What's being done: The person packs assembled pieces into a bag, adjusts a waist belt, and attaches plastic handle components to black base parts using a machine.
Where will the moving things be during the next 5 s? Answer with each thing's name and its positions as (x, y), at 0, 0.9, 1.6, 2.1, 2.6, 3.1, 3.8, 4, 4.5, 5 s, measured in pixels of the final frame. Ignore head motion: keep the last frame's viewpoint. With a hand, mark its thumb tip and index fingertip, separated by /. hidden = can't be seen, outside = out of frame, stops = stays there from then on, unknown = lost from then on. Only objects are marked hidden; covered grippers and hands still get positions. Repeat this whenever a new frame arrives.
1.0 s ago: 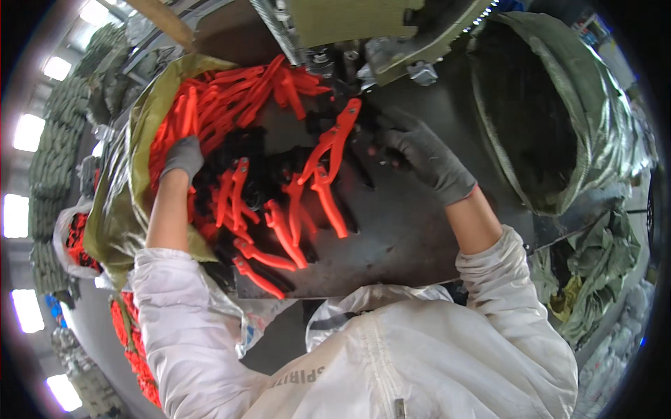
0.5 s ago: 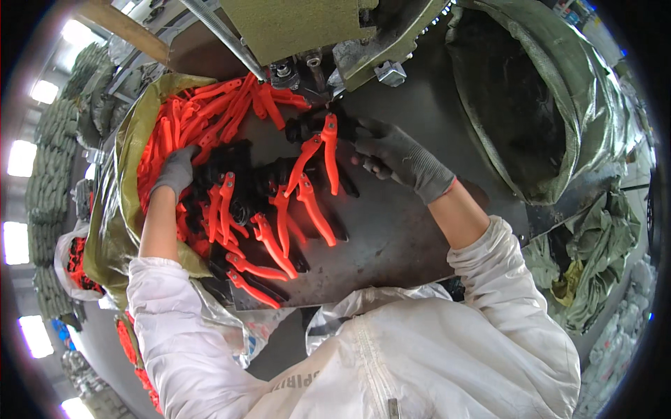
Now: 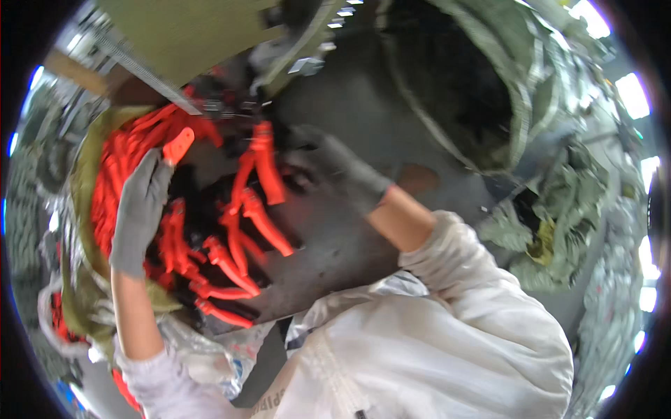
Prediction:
black base with red handle attached: (265, 159) (256, 230) stops
red plastic handle: (176, 149) (247, 150) (239, 162) (231, 175) hidden hidden (219, 225) stops
black plastic base part: hidden (311, 103) (261, 150) (254, 157) (274, 168) (258, 197) hidden hidden hidden hidden
red plastic handle: hidden hidden hidden (167, 127) (268, 135) (239, 165) (248, 154) (256, 153) (246, 161) (252, 169)
black plastic base part: hidden hidden hidden hidden hidden hidden (270, 129) (270, 131) (261, 135) (264, 144)
left hand: (168, 166)/(168, 166) (244, 136)/(253, 140) (184, 134)/(180, 124) (174, 132)/(162, 125) (267, 148)/(277, 159) (239, 154)/(247, 154) (257, 147)/(252, 152) (290, 224)/(250, 177) (249, 235)/(249, 196) (254, 257)/(254, 223)
right hand: (288, 160)/(276, 145) (331, 110)/(320, 99) (274, 154)/(269, 123) (264, 161)/(258, 139) (268, 172)/(253, 151) (462, 100)/(448, 76) (277, 147)/(268, 123) (281, 146)/(271, 126) (276, 149)/(266, 122) (278, 157)/(269, 137)

